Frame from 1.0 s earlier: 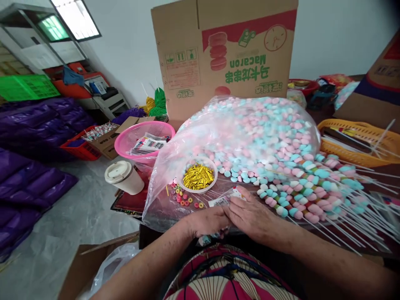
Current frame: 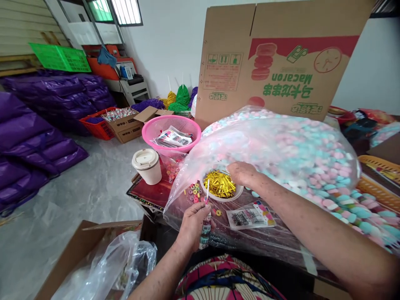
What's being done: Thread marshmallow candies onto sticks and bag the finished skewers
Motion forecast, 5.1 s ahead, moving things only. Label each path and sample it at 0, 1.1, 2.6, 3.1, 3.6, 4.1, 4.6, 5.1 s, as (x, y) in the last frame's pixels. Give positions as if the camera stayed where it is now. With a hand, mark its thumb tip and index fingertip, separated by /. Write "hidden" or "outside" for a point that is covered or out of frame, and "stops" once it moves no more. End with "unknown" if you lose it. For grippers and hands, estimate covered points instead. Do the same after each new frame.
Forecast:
wrapped marshmallow skewer: (206, 227) (239, 245) (269, 237) (294, 206) (287, 213) (352, 236) hidden hidden
clear printed candy wrapper: hidden hidden hidden hidden hidden hidden (258, 212) (273, 213)
stack of printed candy wrappers: (250, 217) (250, 217) (250, 217) (250, 217) (250, 217) (250, 217) (259, 216) (277, 214)
gold twist tie: hidden (244, 217) (294, 215) (290, 214) (286, 213) (348, 250) hidden hidden
left hand: (212, 206)/(212, 212) (253, 224)/(250, 229) (250, 174)/(290, 207) unknown

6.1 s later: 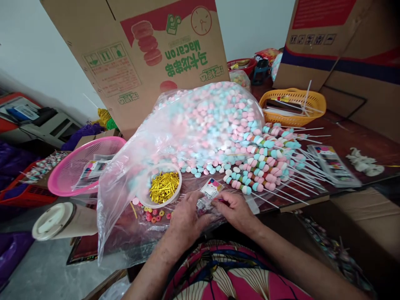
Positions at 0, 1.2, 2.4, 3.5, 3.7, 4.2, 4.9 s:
pastel marshmallow skewer: hidden (242, 179) (223, 216) (188, 208) (191, 206) (190, 205) (176, 192)
clear printed candy wrapper: (209, 203) (200, 202) (206, 215) (160, 192) (158, 191) (165, 193) (166, 185)
left hand: (209, 211)/(206, 203) (185, 214)/(193, 208) (221, 235)/(212, 220) (162, 180)/(172, 187) (162, 179)/(172, 184) (150, 181)/(171, 182) (179, 183)/(186, 193)
right hand: (214, 200)/(215, 207) (264, 191)/(260, 193) (248, 218)/(248, 225) (212, 219)/(205, 218) (215, 216)/(207, 216) (212, 220)/(210, 227) (202, 221)/(211, 235)

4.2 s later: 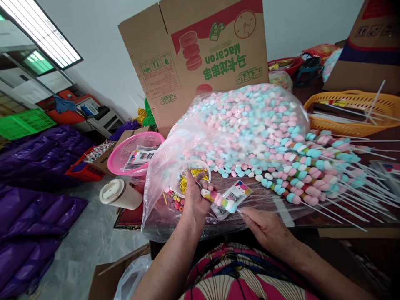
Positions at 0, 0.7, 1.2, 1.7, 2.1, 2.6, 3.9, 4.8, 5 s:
pastel marshmallow skewer: (219, 199) (208, 184) (225, 183) (220, 182) (218, 211) (213, 218) (177, 245) (195, 239) (200, 238)
clear printed candy wrapper: (198, 183) (201, 176) (222, 180) (219, 181) (220, 211) (212, 216) (175, 246) (193, 240) (198, 239)
gold twist tie: hidden hidden hidden hidden hidden hidden hidden (188, 214) (197, 213)
left hand: (186, 171)/(204, 174) (214, 175)/(218, 186) (213, 185)/(226, 181) (238, 200)/(248, 212) (215, 209)/(219, 196) (211, 208)/(216, 219) (176, 224)/(180, 226) (193, 218)/(196, 218) (199, 218)/(204, 224)
right hand: (242, 216)/(238, 223) (232, 215)/(239, 231) (239, 212)/(239, 222) (237, 208)/(231, 212) (240, 212)/(249, 224) (217, 210)/(221, 213) (187, 185)/(189, 186) (190, 217)/(175, 205) (201, 214)/(182, 199)

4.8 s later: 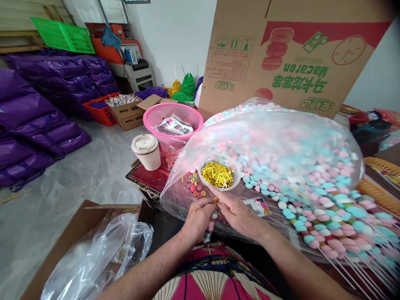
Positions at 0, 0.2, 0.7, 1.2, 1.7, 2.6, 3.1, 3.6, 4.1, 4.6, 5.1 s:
pastel marshmallow skewer: (210, 226) (215, 227) (223, 232) (237, 227) (241, 224) (268, 203) (315, 216) hidden hidden hidden hidden
clear printed candy wrapper: (210, 226) (215, 227) (223, 232) (237, 227) (241, 224) (268, 203) (315, 216) hidden hidden hidden hidden
clear printed candy wrapper: hidden hidden hidden hidden hidden hidden hidden hidden (264, 205) (274, 207) (271, 209)
stack of printed candy wrappers: (254, 208) (254, 208) (254, 208) (254, 208) (254, 208) (254, 208) (254, 208) (267, 212) (344, 226) stops
gold twist tie: (216, 201) (223, 204) (231, 214) (245, 204) (250, 202) hidden hidden hidden hidden hidden hidden
left hand: (218, 206)/(219, 208) (223, 209)/(225, 217) (233, 216)/(232, 218) (247, 197)/(243, 200) (254, 196)/(249, 198) (267, 201)/(272, 212) (305, 247)/(290, 253) (258, 200)/(252, 201) (260, 199)/(259, 197) (268, 204)/(267, 196) (272, 198)/(267, 199)
right hand: (217, 205)/(205, 186) (226, 207)/(213, 184) (232, 218)/(230, 226) (249, 205)/(253, 218) (267, 205)/(258, 211) (274, 210)/(271, 220) (309, 217)/(301, 216) outside (275, 204)/(275, 212) (287, 200)/(287, 212) (291, 199)/(290, 206)

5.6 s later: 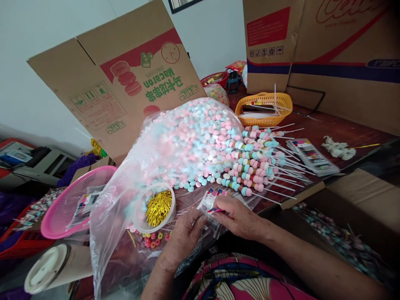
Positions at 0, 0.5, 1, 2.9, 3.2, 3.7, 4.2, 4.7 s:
pastel marshmallow skewer: hidden (236, 186) (236, 186) (232, 218) (224, 219) (209, 202) (186, 219) (186, 213)
clear printed candy wrapper: (209, 215) (212, 217) (198, 213) (204, 215) (204, 218) (190, 192) (166, 209) (150, 209)
left hand: (207, 220)/(209, 222) (211, 226)/(211, 236) (186, 224)/(193, 219) (207, 219)/(210, 207) (215, 228)/(206, 218) (166, 206)/(153, 190) (168, 198)/(181, 202) (153, 194)/(164, 198)
right hand: (213, 213)/(224, 220) (216, 208)/(232, 222) (261, 195)/(255, 194) (258, 217)/(250, 220) (249, 222)/(244, 227) (222, 216)/(228, 225) (198, 230)/(212, 245) (208, 221)/(207, 228)

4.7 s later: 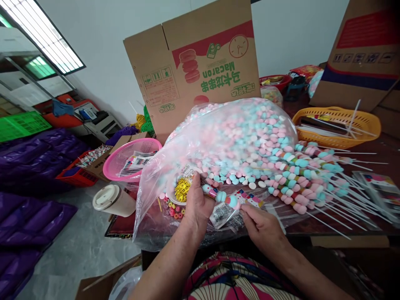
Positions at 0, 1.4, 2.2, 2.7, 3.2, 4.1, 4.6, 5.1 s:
pastel marshmallow skewer: (221, 197) (223, 198) (222, 205) (222, 205) (220, 203) (217, 200) (225, 196) (216, 202)
clear printed candy wrapper: (193, 181) (194, 181) (203, 177) (202, 177) (202, 179) (193, 177) (208, 180) (199, 182)
left hand: (197, 169)/(206, 176) (197, 175)/(210, 179) (205, 169)/(218, 180) (202, 166)/(219, 178) (194, 170)/(214, 178) (215, 181)/(219, 190) (215, 186)/(220, 182) (197, 174)/(211, 182)
right hand: (241, 212)/(238, 218) (241, 210)/(244, 223) (238, 224)/(238, 234) (238, 219)/(239, 232) (234, 219)/(236, 231) (228, 214)/(235, 230) (234, 208)/(234, 221) (236, 218)/(236, 229)

